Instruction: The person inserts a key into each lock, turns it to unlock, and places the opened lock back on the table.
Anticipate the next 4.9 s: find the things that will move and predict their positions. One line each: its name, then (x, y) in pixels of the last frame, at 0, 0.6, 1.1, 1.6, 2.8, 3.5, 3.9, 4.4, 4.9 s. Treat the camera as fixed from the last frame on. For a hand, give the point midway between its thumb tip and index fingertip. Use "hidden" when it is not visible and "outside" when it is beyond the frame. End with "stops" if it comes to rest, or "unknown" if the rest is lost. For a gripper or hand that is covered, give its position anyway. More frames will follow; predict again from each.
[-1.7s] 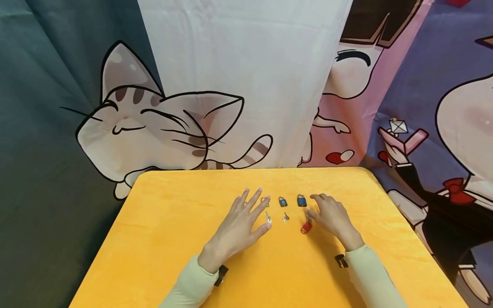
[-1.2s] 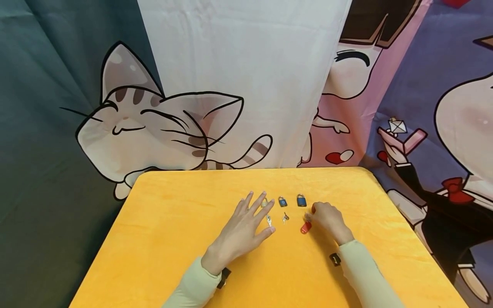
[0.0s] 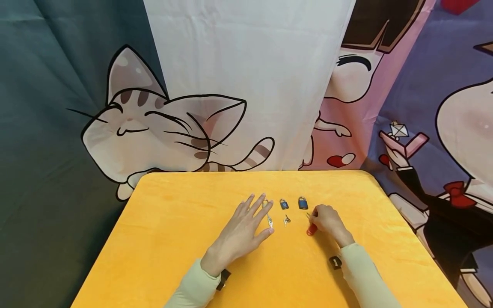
key with red tag: (312, 228) (311, 214) (301, 201) (294, 201) (274, 220) (271, 222) (271, 216) (279, 223) (292, 224)
right hand: (312, 220) (313, 205) (301, 196) (293, 198) (271, 215) (268, 217) (265, 219) (270, 218) (282, 218)

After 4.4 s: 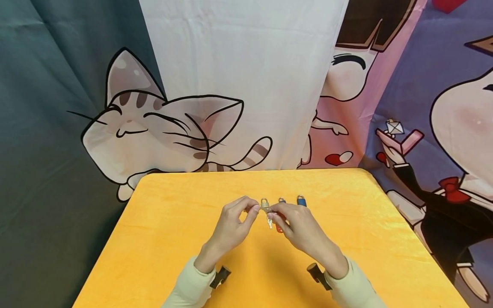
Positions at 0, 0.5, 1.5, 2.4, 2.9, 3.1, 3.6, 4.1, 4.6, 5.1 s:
key with red tag: (275, 219) (287, 220) (305, 212) (306, 212) (308, 212) (308, 212) (311, 212) stops
larger blue padlock: (301, 201) (301, 201) hidden hidden hidden hidden hidden hidden hidden (312, 188)
left hand: (260, 211) (261, 202) (297, 198) (303, 197) (305, 202) (304, 203) (306, 203) (309, 200) (312, 203) (314, 191)
right hand: (268, 216) (279, 215) (296, 207) (299, 207) (301, 208) (301, 209) (303, 208) (305, 208) (306, 207) (305, 204)

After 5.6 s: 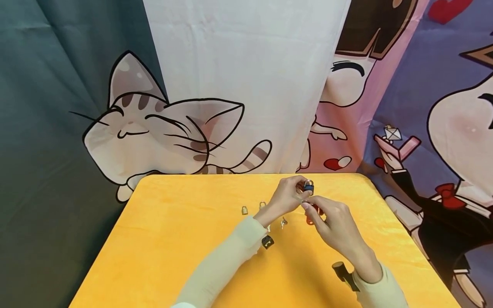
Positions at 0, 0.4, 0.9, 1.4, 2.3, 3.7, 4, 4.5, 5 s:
key with red tag: (310, 216) (309, 214) (305, 213) (294, 214) (282, 217) (279, 225) (279, 226) (280, 227) (283, 228)
larger blue padlock: (308, 187) (297, 185) (280, 185) (267, 188) (258, 192) (265, 199) stops
left hand: (311, 190) (300, 188) (281, 186) (267, 189) (256, 193) (265, 199) (266, 200) (267, 201) (267, 205)
right hand: (304, 211) (301, 206) (297, 206) (286, 206) (273, 210) (271, 214) (271, 215) (272, 218) (273, 220)

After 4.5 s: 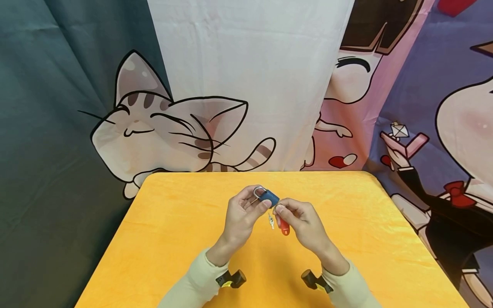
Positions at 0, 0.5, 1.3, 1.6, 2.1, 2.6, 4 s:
key with red tag: (283, 224) (286, 226) (279, 225) (273, 220) (267, 217) hidden hidden
right hand: (275, 215) (276, 217) (272, 213) (274, 210) (280, 202) (273, 201) (262, 217)

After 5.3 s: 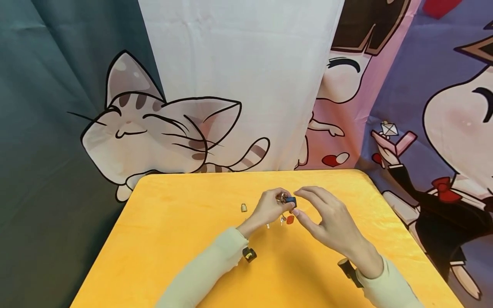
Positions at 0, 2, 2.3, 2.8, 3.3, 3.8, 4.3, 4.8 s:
larger blue padlock: (288, 200) hidden (301, 203) stops
left hand: (293, 203) (300, 200) (302, 197) (303, 186) (288, 187) (262, 192) (247, 195) (245, 197)
right hand: (295, 205) (283, 212) (287, 208) (290, 203) (290, 200) (287, 199) (286, 195) (284, 201)

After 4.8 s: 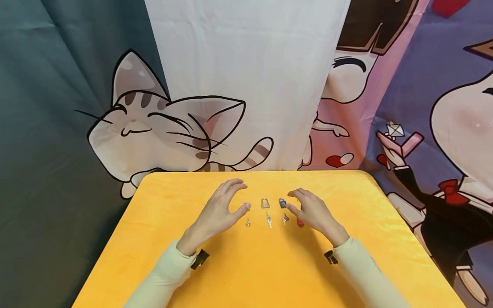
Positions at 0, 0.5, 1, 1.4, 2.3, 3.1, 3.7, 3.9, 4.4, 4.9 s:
small metal key on ring: (285, 219) (285, 219) (285, 219) (285, 219) (286, 219) (287, 218) (286, 211) (284, 205) (282, 199) (277, 199)
left hand: (248, 196) (248, 199) (248, 202) (249, 203) (250, 206) (250, 207) (249, 206) (249, 205) (250, 203) (252, 202)
right hand: (287, 201) (289, 210) (286, 217) (286, 219) (288, 220) (290, 218) (288, 211) (286, 207) (282, 199) (276, 198)

